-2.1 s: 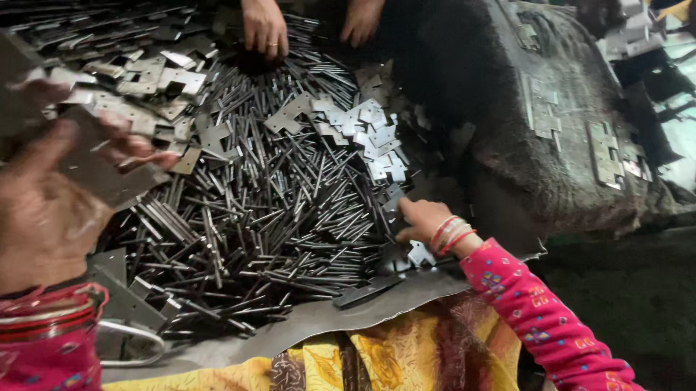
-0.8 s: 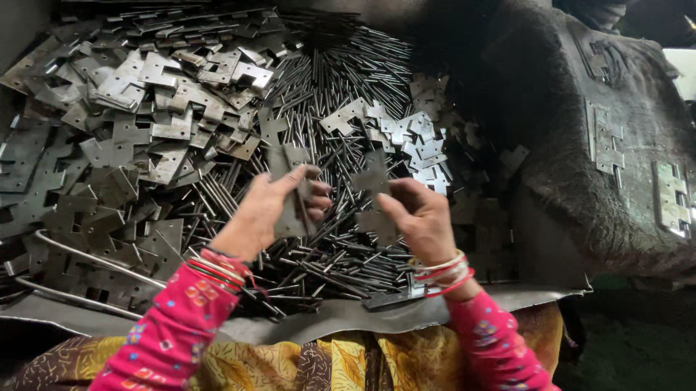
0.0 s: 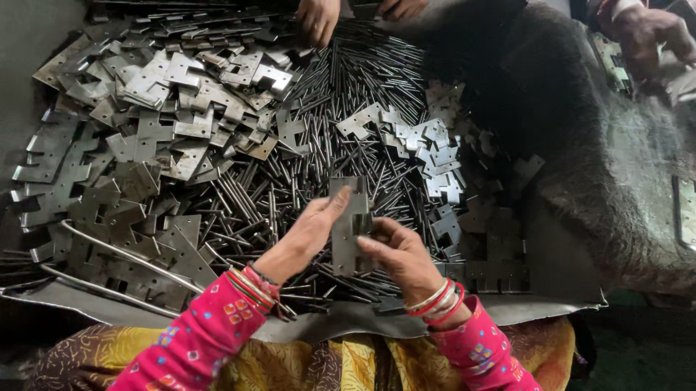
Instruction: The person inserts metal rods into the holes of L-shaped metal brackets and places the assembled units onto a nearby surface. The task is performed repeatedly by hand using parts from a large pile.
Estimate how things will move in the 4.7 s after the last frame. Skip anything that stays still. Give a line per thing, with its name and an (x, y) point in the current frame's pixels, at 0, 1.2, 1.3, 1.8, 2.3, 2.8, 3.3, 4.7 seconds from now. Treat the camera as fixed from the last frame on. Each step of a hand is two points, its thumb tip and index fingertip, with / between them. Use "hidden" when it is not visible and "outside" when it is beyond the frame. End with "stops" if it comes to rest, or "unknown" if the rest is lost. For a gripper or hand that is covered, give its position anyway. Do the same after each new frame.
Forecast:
large notched steel hinge leaf: (344, 226) (646, 174) (641, 182) (654, 181) (654, 181) hidden hidden hidden
small notched steel hinge leaf: (363, 225) (670, 178) (670, 187) (671, 186) (671, 186) hidden hidden hidden
large notched steel hinge leaf: hidden (284, 81) (256, 50) (234, 140) (363, 189) (289, 136) (367, 222) (602, 174)
small notched steel hinge leaf: hidden hidden hidden (453, 214) (446, 199) (438, 220) (389, 222) (628, 178)
left hand: (343, 190)/(357, 204) (218, 98)/(231, 101) (216, 101)/(226, 100) (227, 96)/(249, 98) (361, 204)/(345, 196) (320, 138)/(321, 143) (353, 178)/(387, 203) (220, 176)/(193, 154)
right hand: (365, 239)/(359, 224) (657, 180)/(668, 175) (662, 191)/(688, 188) (453, 232)/(463, 226) (442, 215)/(447, 204) (437, 221)/(440, 215) (392, 203)/(388, 195) (613, 198)/(619, 196)

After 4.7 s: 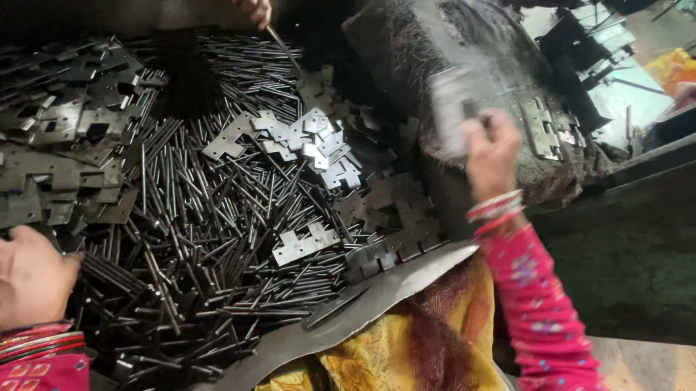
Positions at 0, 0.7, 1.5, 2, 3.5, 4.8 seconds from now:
large notched steel hinge leaf: (448, 112) (493, 114) hidden hidden hidden hidden
small notched steel hinge leaf: (469, 109) (504, 115) hidden hidden hidden hidden
large notched steel hinge leaf: hidden (73, 252) (203, 262) (117, 227) (182, 262) (499, 107)
small notched steel hinge leaf: (304, 243) (297, 242) (292, 243) (297, 200) (264, 227) (514, 112)
thin steel hinge pin: hidden hidden hidden (223, 262) (248, 241) hidden
left hand: (78, 258)/(23, 250) (51, 251)/(42, 230) (249, 259)/(234, 261) (201, 232)/(206, 231) (217, 215)/(242, 213) (256, 245)/(257, 232)
right hand: (466, 130)/(471, 125) (314, 250)/(314, 231) (303, 257)/(298, 236) (300, 206)/(299, 196) (268, 218)/(269, 204) (507, 113)/(522, 103)

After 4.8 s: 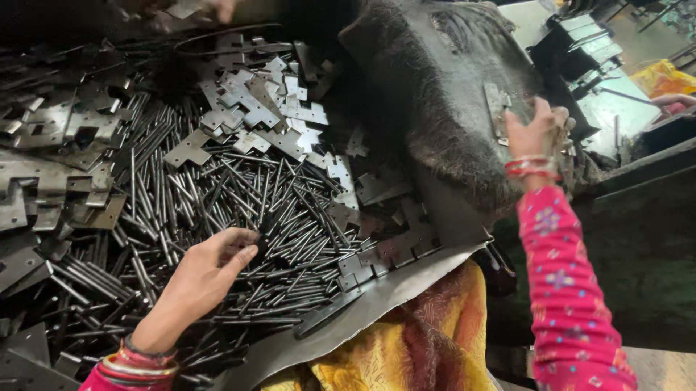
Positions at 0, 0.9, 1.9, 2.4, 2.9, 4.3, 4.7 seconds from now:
large notched steel hinge leaf: (496, 112) hidden (523, 116) (523, 116) (523, 116) hidden hidden
small notched steel hinge leaf: (510, 117) hidden (534, 131) (534, 131) (534, 131) hidden hidden
long U-shaped bent metal rod: hidden outside (155, 298) (165, 264) (353, 198) (272, 271) (179, 283)
bunch of steel hinge leaves: (386, 234) (386, 234) (386, 234) (386, 234) (368, 236) (278, 273) (204, 293)
left hand: (252, 250)/(253, 237) outside (163, 310)/(163, 276) (184, 282)/(173, 251) (326, 204)/(327, 177) (234, 274)/(274, 242) (85, 317)/(157, 257)
right hand: (503, 118)/(518, 108) (256, 332)/(257, 309) (223, 318)/(220, 310) (292, 307)/(293, 261) (422, 201)/(419, 201) (419, 203)/(414, 206) (409, 204)/(409, 211)

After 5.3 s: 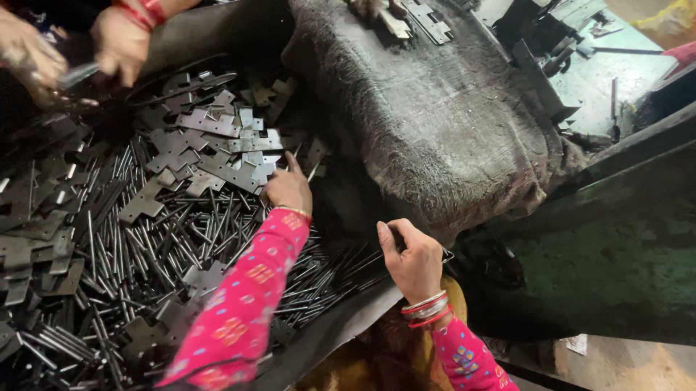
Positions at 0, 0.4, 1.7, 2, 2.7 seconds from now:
long U-shaped bent metal rod: (304, 168) (240, 255) (86, 313) outside (141, 309)
left hand: (290, 179)/(284, 151) (217, 272)/(230, 230) outside outside outside
right hand: (381, 223)/(388, 229) (380, 220)/(388, 225) (142, 348)/(125, 323) (3, 371)/outside (216, 303)/(176, 280)

